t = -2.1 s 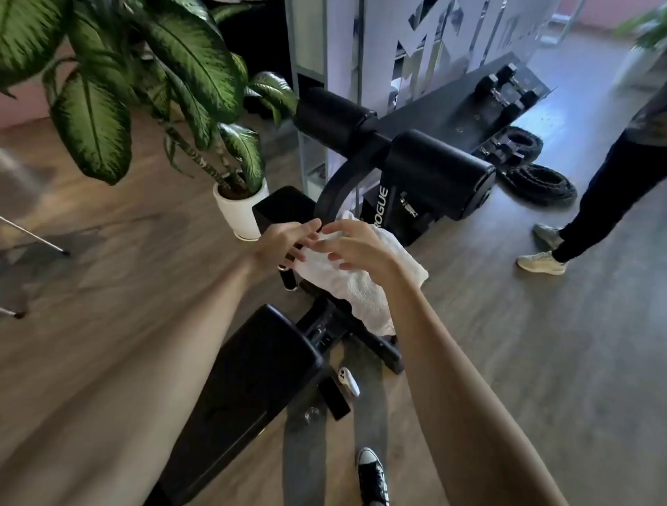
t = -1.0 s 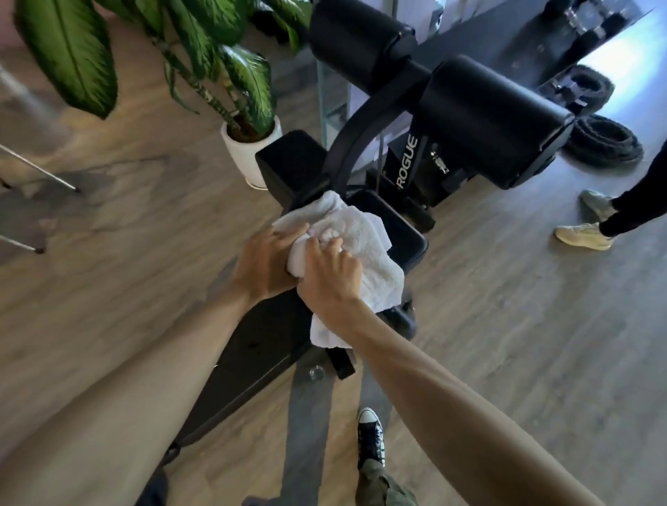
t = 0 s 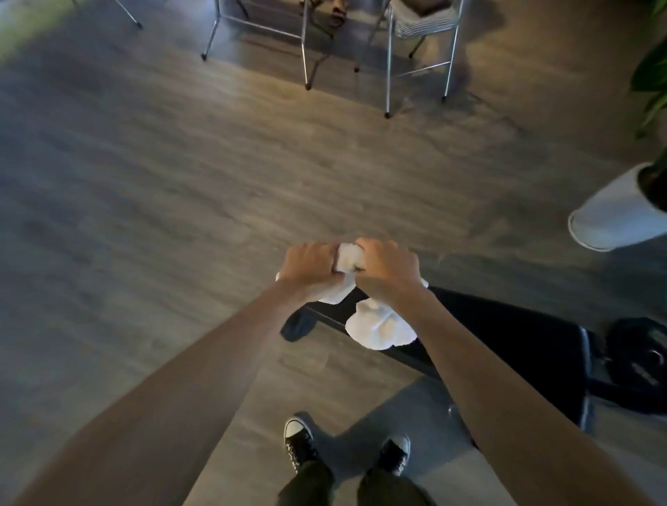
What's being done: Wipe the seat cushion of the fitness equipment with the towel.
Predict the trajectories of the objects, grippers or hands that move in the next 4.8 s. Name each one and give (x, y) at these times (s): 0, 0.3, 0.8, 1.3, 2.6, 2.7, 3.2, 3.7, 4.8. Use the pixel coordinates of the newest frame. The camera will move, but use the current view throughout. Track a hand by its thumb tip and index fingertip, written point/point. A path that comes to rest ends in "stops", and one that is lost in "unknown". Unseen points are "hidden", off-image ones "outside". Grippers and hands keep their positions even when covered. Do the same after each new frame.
white towel: (360, 290) (333, 272) (324, 291) (317, 274) (350, 291) (344, 310) (362, 283) (405, 289) (423, 296)
left hand: (345, 270)/(345, 253) (325, 259)/(321, 249) (303, 312)/(310, 285) (310, 281)/(307, 257) (337, 318)/(340, 288) (331, 337)/(334, 305) (358, 290)/(359, 268) (398, 299)/(400, 277) (417, 312)/(414, 289)
right hand: (366, 273)/(360, 262) (338, 262)/(331, 245) (319, 322)/(324, 289) (310, 282)/(314, 260) (350, 319)/(348, 292) (343, 338)/(343, 309) (366, 291)/(366, 271) (410, 299)/(405, 277) (421, 311)/(423, 288)

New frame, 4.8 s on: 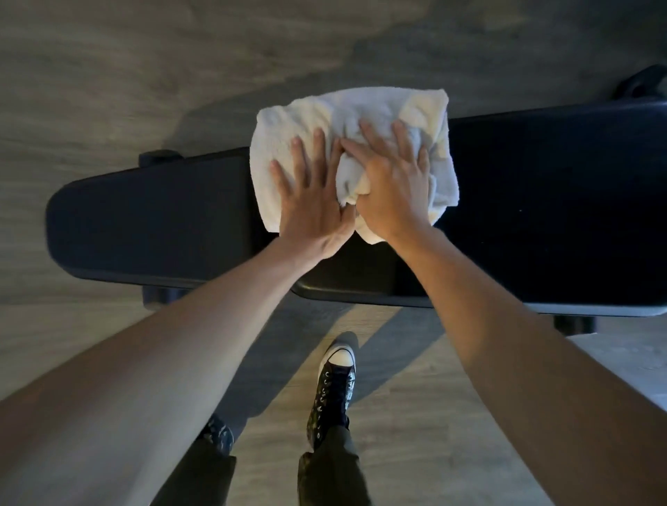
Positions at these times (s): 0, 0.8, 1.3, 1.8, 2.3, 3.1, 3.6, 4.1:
white towel: (354, 159) (392, 163) (405, 226) (456, 186) (479, 175) (553, 139) (551, 234) (635, 142)
left hand: (353, 199)/(332, 148) (408, 204)/(378, 151) (426, 293)/(398, 237) (493, 227)/(455, 165) (495, 236)/(469, 180) (571, 175)/(549, 117) (559, 307)/(540, 247) (647, 190)/(633, 127)
right hand: (359, 192)/(349, 139) (401, 194)/(392, 148) (420, 288)/(415, 239) (467, 230)/(472, 178) (487, 229)/(489, 187) (574, 163)/(564, 126) (559, 284)/(567, 251) (663, 173)/(656, 132)

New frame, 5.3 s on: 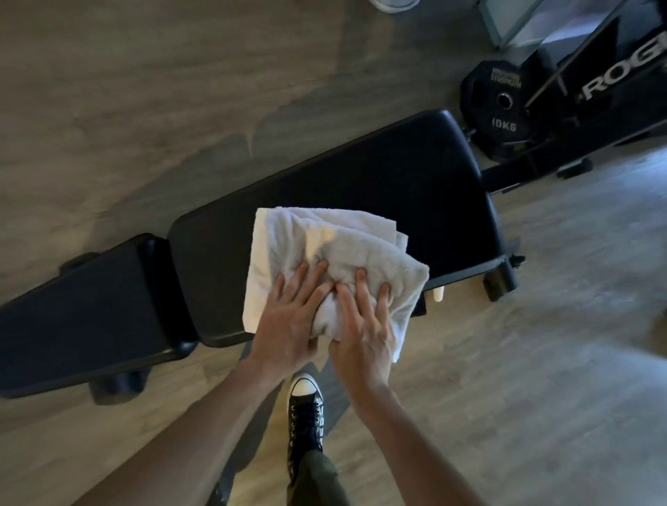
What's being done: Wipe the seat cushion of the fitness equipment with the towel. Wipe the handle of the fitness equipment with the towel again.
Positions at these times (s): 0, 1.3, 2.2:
white towel: (331, 275) hidden outside

